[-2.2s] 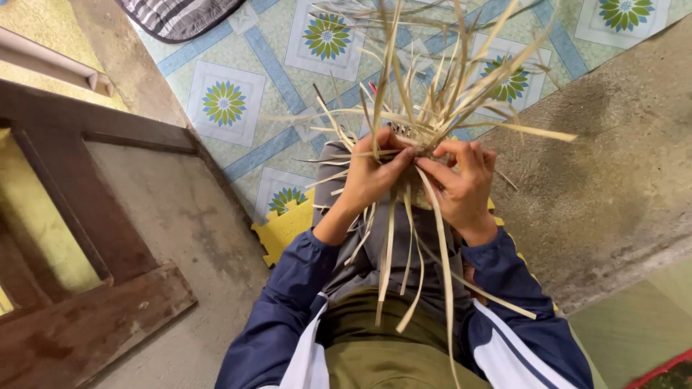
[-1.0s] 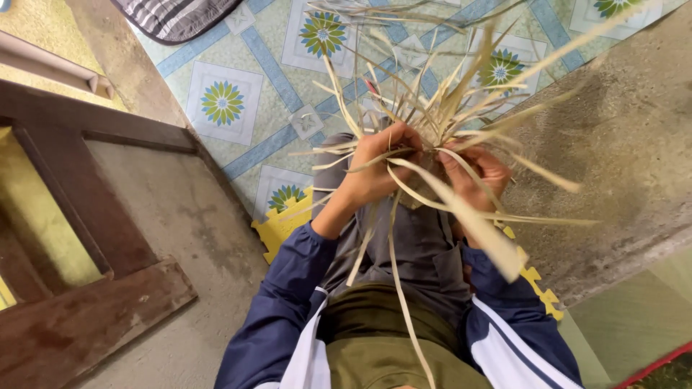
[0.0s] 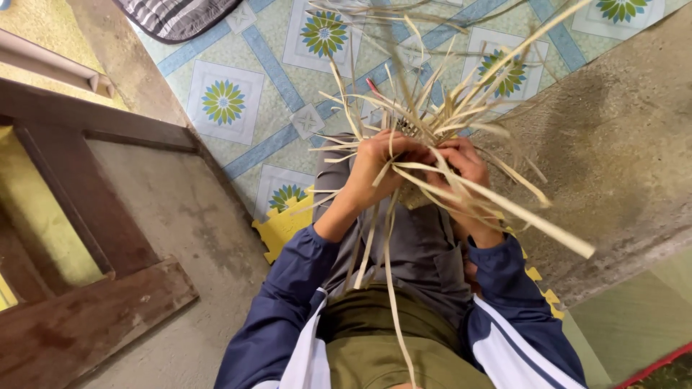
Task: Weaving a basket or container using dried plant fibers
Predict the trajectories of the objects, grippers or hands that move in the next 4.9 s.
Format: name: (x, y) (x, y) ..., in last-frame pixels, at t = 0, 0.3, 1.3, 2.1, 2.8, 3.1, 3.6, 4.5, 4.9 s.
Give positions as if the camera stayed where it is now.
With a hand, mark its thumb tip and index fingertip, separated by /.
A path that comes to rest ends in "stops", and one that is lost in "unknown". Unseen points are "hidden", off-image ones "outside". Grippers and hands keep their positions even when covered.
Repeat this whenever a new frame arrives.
right hand: (426, 165)/(427, 158) (433, 156)/(425, 142) (422, 160)/(419, 155) (434, 157)/(434, 156) (425, 171)/(422, 169) (432, 161)/(432, 154) (435, 167)/(439, 169) (383, 171)/(380, 172) (439, 156)/(439, 152)

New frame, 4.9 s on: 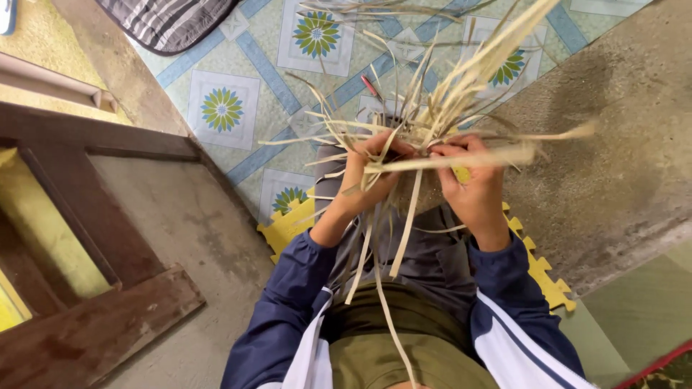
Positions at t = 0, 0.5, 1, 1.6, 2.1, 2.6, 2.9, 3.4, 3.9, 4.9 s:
left hand: (406, 164)/(410, 152) (417, 160)/(416, 159) (416, 161)/(415, 165) (415, 161)/(411, 154) (420, 168)/(414, 147) (418, 169)/(413, 153) (414, 165)/(407, 158) (413, 171)/(406, 164) (421, 175)/(422, 158) (409, 164)/(409, 155)
right hand: (433, 154)/(432, 151) (423, 158)/(430, 157) (426, 155)/(447, 136) (410, 173)/(438, 160) (429, 164)/(430, 162) (428, 166)/(434, 158) (421, 174)/(423, 177) (423, 169)/(425, 153) (421, 166)/(425, 159) (412, 178)/(411, 175)

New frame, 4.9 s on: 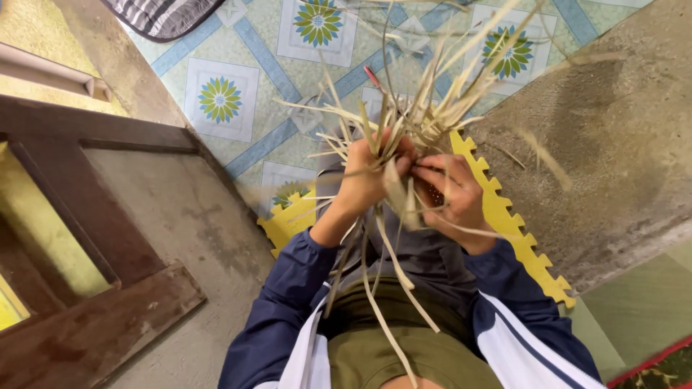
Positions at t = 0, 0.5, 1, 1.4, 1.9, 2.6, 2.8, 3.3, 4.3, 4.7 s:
partly woven straw basket: (417, 162) (420, 162) (420, 168) (417, 167) (415, 171) (410, 172) (406, 178) (410, 180) (415, 187) (413, 181)
left hand: (410, 161)/(410, 151) (416, 158)/(402, 146) (420, 166)/(411, 152) (411, 160)/(410, 154) (415, 161)/(410, 148) (399, 176)/(392, 149) (405, 172)/(391, 158) (408, 177)/(395, 160) (409, 180)/(404, 177) (366, 144)/(370, 149)
right hand: (413, 175)/(412, 171) (423, 172)/(422, 170) (434, 147)/(433, 148) (413, 164)/(418, 156) (422, 158)/(423, 160) (420, 169)/(421, 160) (419, 165)/(421, 154) (424, 176)/(419, 165) (419, 185)/(419, 173) (427, 176)/(434, 172)

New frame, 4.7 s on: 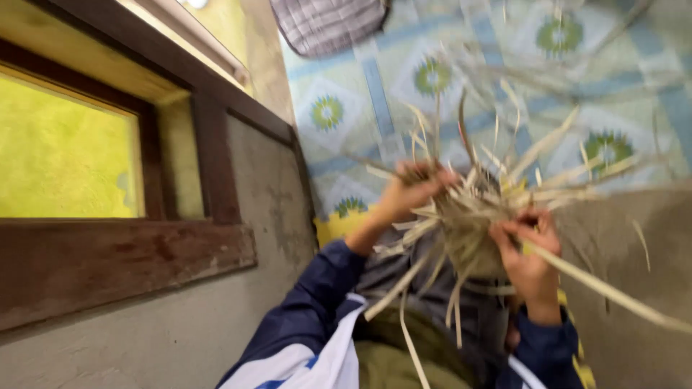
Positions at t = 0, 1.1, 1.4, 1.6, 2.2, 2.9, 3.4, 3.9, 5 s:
partly woven straw basket: (478, 227) (487, 224) (489, 223) (489, 222) (490, 216) (488, 216) (488, 215) (509, 218) (502, 219)
left hand: (449, 178)/(449, 184) (482, 219)/(472, 211) (483, 226)/(488, 196) (488, 220)/(475, 215) (494, 225)/(491, 218) (477, 222)/(477, 214) (478, 213)/(481, 210) (495, 222)/(501, 217) (495, 224)/(498, 217)
right hand: (491, 228)/(500, 227) (491, 223)/(488, 216) (488, 221)/(488, 216) (482, 218)/(484, 218) (484, 217)/(486, 215) (512, 210)/(512, 201) (496, 212)/(496, 206) (517, 219)/(517, 217) (506, 219)/(522, 207)

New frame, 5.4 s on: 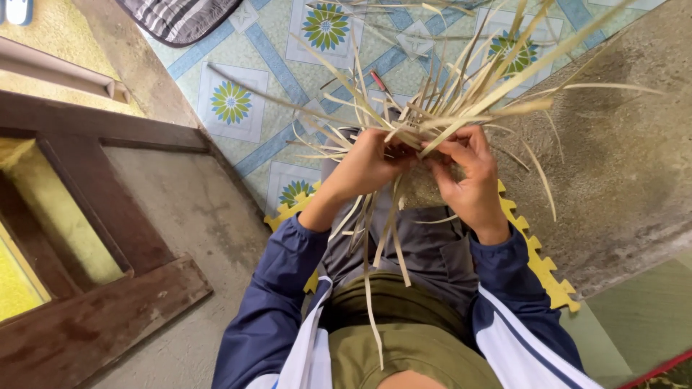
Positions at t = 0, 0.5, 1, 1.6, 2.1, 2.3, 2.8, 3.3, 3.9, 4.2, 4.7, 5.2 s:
partly woven straw basket: (425, 159) (424, 158) (422, 156) (423, 163) (406, 166) (407, 165) (400, 174) (401, 168) (410, 171) (414, 168) (416, 162) (404, 166)
left hand: (421, 166)/(418, 157) (416, 164)/(418, 150) (414, 157)/(419, 150) (414, 162)/(420, 150) (405, 169)/(404, 152) (410, 165)/(407, 153) (404, 174)/(403, 162) (414, 175)/(421, 160) (414, 179)/(405, 164) (408, 185)/(406, 172) (412, 183)/(411, 179) (408, 164)/(410, 149)
right hand: (425, 157)/(423, 144) (426, 159)/(435, 157) (428, 156)/(431, 153) (417, 174)/(417, 170) (426, 171)/(427, 154) (428, 166)/(429, 152) (424, 176)/(421, 161) (423, 179)/(417, 151) (430, 168)/(431, 158) (430, 166)/(436, 159) (440, 162)/(450, 145) (429, 169)/(421, 145)

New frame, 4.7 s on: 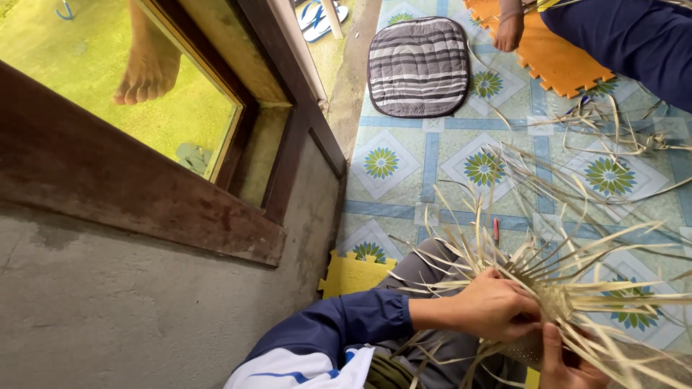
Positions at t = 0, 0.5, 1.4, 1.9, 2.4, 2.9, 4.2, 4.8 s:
left hand: (529, 328)/(527, 324) (538, 311)/(550, 303) (542, 306)/(534, 300) (536, 297)/(527, 291) (537, 302)/(540, 287) (530, 308)/(532, 295) (533, 306)/(542, 302) (536, 315)/(543, 305)
right hand: (551, 332)/(570, 327) (545, 329)/(554, 306) (554, 297)/(560, 303) (541, 306)/(537, 305) (541, 307)/(544, 307) (543, 306)/(549, 300) (544, 306)/(551, 305) (543, 306)/(561, 308)

